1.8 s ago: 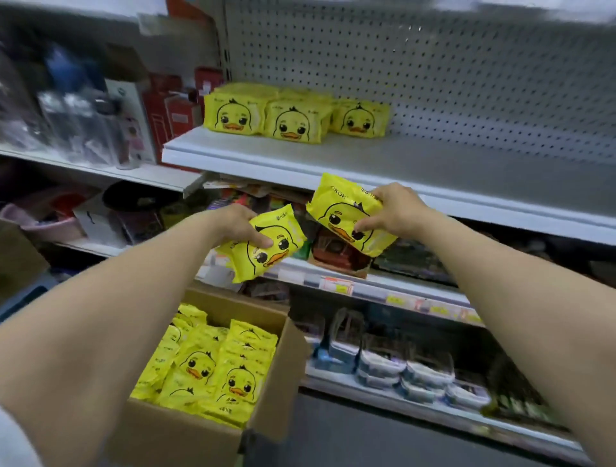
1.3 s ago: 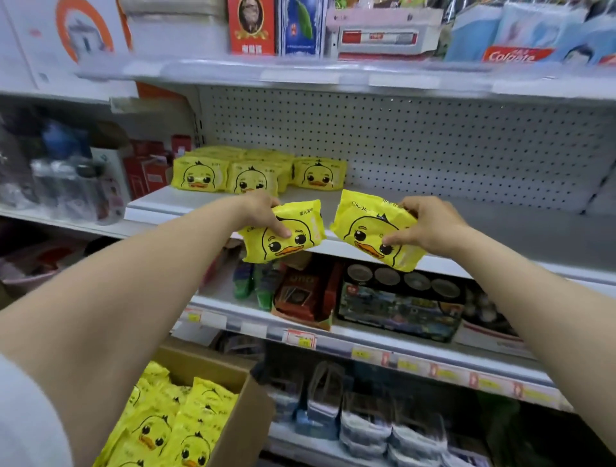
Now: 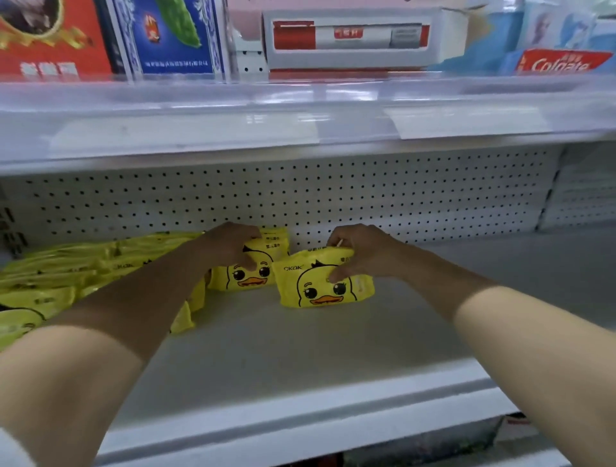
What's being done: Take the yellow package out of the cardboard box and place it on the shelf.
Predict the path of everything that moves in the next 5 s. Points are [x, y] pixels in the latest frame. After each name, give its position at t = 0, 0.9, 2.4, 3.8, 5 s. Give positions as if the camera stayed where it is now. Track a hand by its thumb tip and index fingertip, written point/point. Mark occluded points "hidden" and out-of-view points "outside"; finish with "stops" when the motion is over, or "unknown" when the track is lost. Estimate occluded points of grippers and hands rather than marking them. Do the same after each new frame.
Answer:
yellow duck package: [322, 279] [287, 280] [251, 271] stops
left hand: [256, 269]/[258, 244] [271, 270]/[266, 256] [238, 349]/[203, 282] outside outside
right hand: [328, 282]/[327, 253] [308, 265]/[308, 257] [299, 321]/[276, 254] outside outside

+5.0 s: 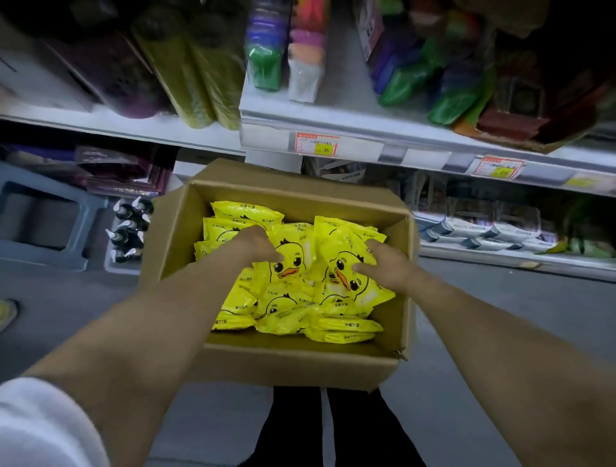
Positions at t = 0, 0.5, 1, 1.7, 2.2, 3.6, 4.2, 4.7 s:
yellow duck package: [287, 255] [338, 184] hidden outside outside hidden hidden hidden
yellow duck package: [348, 274] [457, 183] outside outside outside outside stops
left hand: [283, 258]/[262, 242] [343, 180]/[320, 158] outside outside outside outside [340, 188]/[349, 118] [313, 251]/[305, 221]
right hand: [353, 265]/[366, 243] [441, 208]/[447, 181] outside outside outside outside [411, 200]/[416, 140] [361, 269]/[359, 243]

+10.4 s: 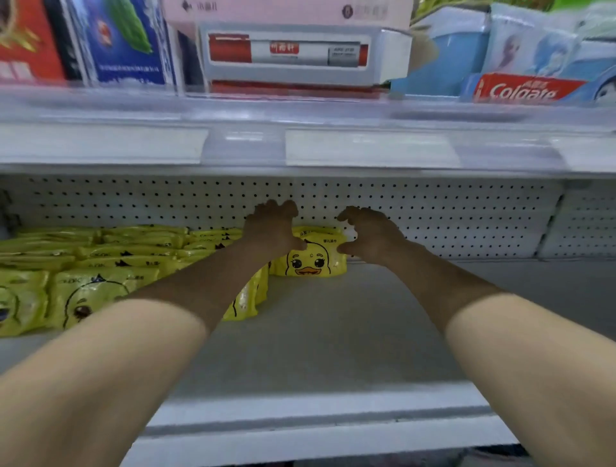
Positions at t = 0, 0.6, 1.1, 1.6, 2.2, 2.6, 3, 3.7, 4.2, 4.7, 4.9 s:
yellow duck package: hidden hidden hidden outside outside outside outside outside outside outside [437, 414]
left hand: [306, 247]/[294, 216] [174, 421]/[169, 346] outside outside outside outside outside outside outside outside outside
right hand: [340, 250]/[339, 218] [275, 382]/[251, 324] outside outside outside outside outside outside outside outside [463, 447]/[450, 407]

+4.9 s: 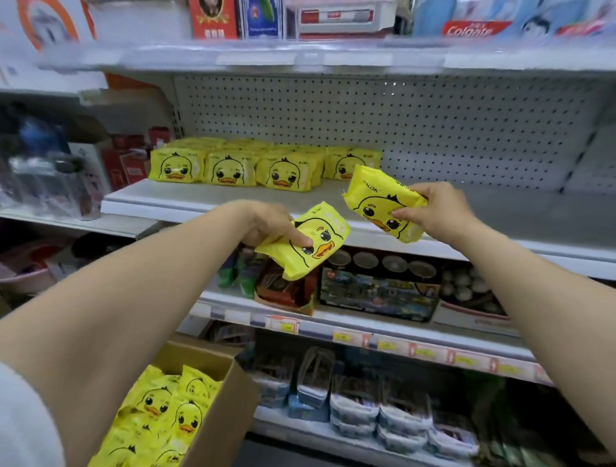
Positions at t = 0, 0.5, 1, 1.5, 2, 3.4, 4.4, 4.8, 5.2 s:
yellow duck package: [310, 240] [338, 201] [354, 183] [349, 171] [333, 168] hidden hidden hidden hidden
yellow duck package: [385, 203] [407, 180] [414, 193] [395, 187] [371, 178] [353, 168] stops
left hand: [310, 246]/[302, 244] [339, 200]/[333, 179] [350, 183]/[352, 163] [342, 175]/[346, 149] [363, 162]/[363, 151] [333, 178]/[328, 146] [148, 305]/[137, 270] [88, 338]/[91, 307] [86, 375]/[93, 363]
right hand: [392, 213]/[392, 200] [409, 185]/[416, 173] [415, 192]/[419, 184] [395, 187]/[398, 178] [374, 179]/[376, 170] [366, 175]/[371, 148] [209, 291]/[201, 258] [135, 326]/[133, 302] [131, 368]/[145, 354]

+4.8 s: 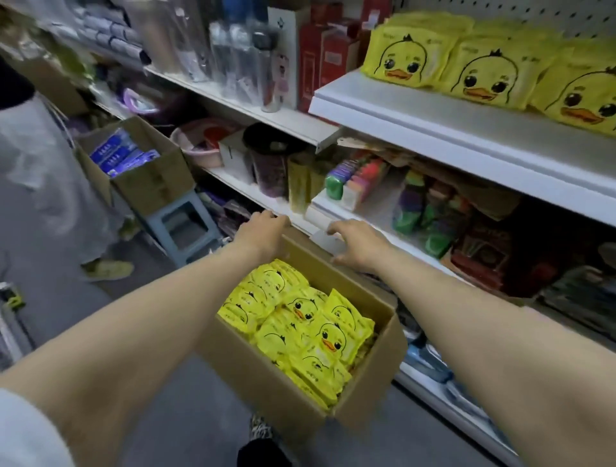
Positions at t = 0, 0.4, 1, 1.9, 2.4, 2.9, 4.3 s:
yellow duck package: [272, 280] [272, 280] [272, 279] [271, 278] [298, 294] [421, 326] outside
yellow duck package: [303, 307] [303, 307] [301, 303] [305, 296] [350, 317] [532, 364] outside
left hand: [288, 258]/[288, 223] [262, 274]/[264, 262] [265, 293]/[272, 280] [269, 281]/[267, 271] [307, 278]/[301, 277] [425, 355]/[413, 324] outside
right hand: [331, 261]/[328, 232] [299, 284]/[308, 271] [303, 303]/[316, 291] [308, 293]/[316, 287] [348, 303]/[358, 285] [518, 377]/[532, 354] outside

